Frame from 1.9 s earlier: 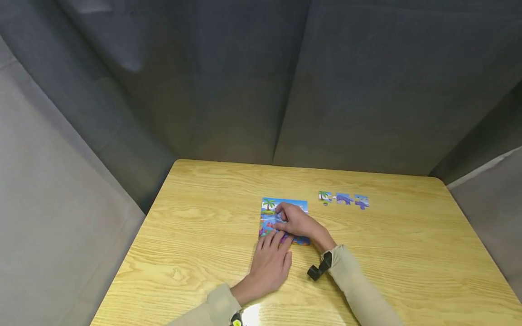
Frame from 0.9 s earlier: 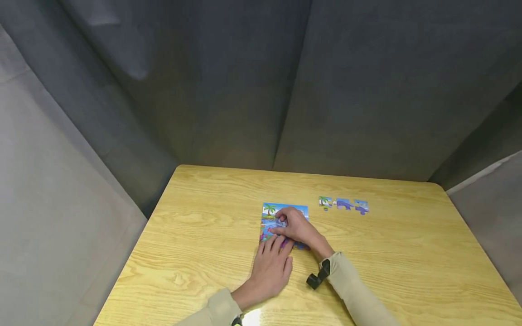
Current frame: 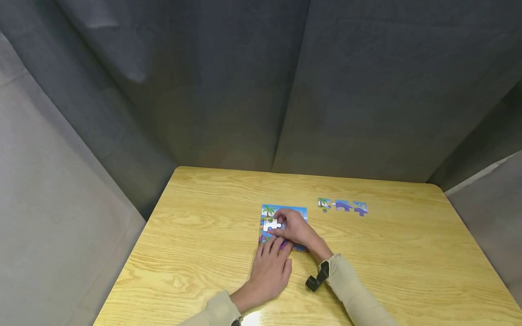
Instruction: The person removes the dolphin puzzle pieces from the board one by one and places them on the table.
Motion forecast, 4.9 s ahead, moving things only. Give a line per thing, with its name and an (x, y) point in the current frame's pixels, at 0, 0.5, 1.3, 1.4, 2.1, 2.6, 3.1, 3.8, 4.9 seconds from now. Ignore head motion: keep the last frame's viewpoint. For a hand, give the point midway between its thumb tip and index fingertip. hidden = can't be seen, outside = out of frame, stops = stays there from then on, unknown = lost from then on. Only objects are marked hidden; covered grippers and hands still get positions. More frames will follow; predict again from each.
blue puzzle edge piece with shoreline and water: (272, 225) (271, 226) (272, 226) (272, 226) (273, 226) (275, 226) (294, 221) (321, 220) (326, 220)
right hand: (279, 223) (279, 223) (281, 224) (281, 224) (280, 225) (284, 223) (301, 221) (328, 219) (333, 219)

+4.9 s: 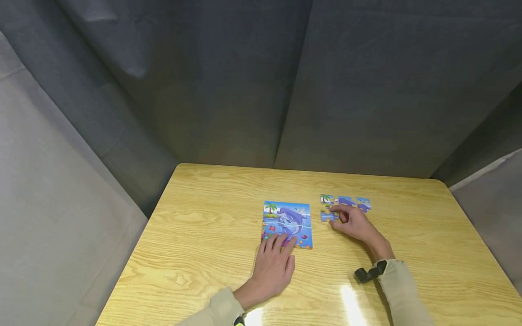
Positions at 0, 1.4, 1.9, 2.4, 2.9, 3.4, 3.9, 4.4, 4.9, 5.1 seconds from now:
right hand: (336, 215) (315, 223) (301, 220) stops

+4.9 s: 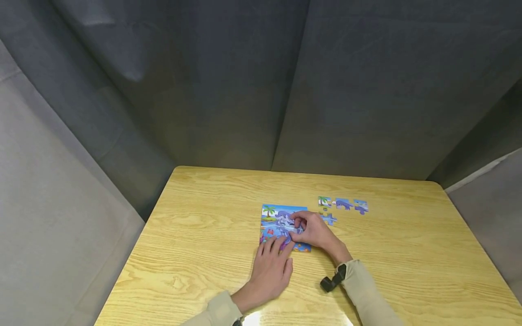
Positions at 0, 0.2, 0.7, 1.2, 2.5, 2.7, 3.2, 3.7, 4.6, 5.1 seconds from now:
puzzle piece with dolphin face and belly: (287, 225) (287, 224) (287, 225) (287, 224) (322, 223) (330, 221) (344, 219) stops
right hand: (296, 225) (297, 225) (297, 226) (298, 226) (331, 223) (339, 222) (351, 220) (351, 220) (328, 223) (308, 226)

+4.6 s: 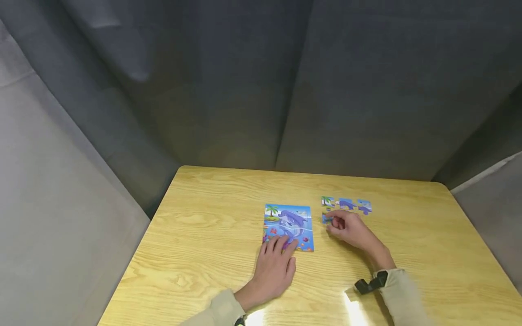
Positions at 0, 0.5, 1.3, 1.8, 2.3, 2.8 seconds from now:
right hand: (331, 222) (311, 225) (310, 225) (309, 227) (308, 227) (315, 225)

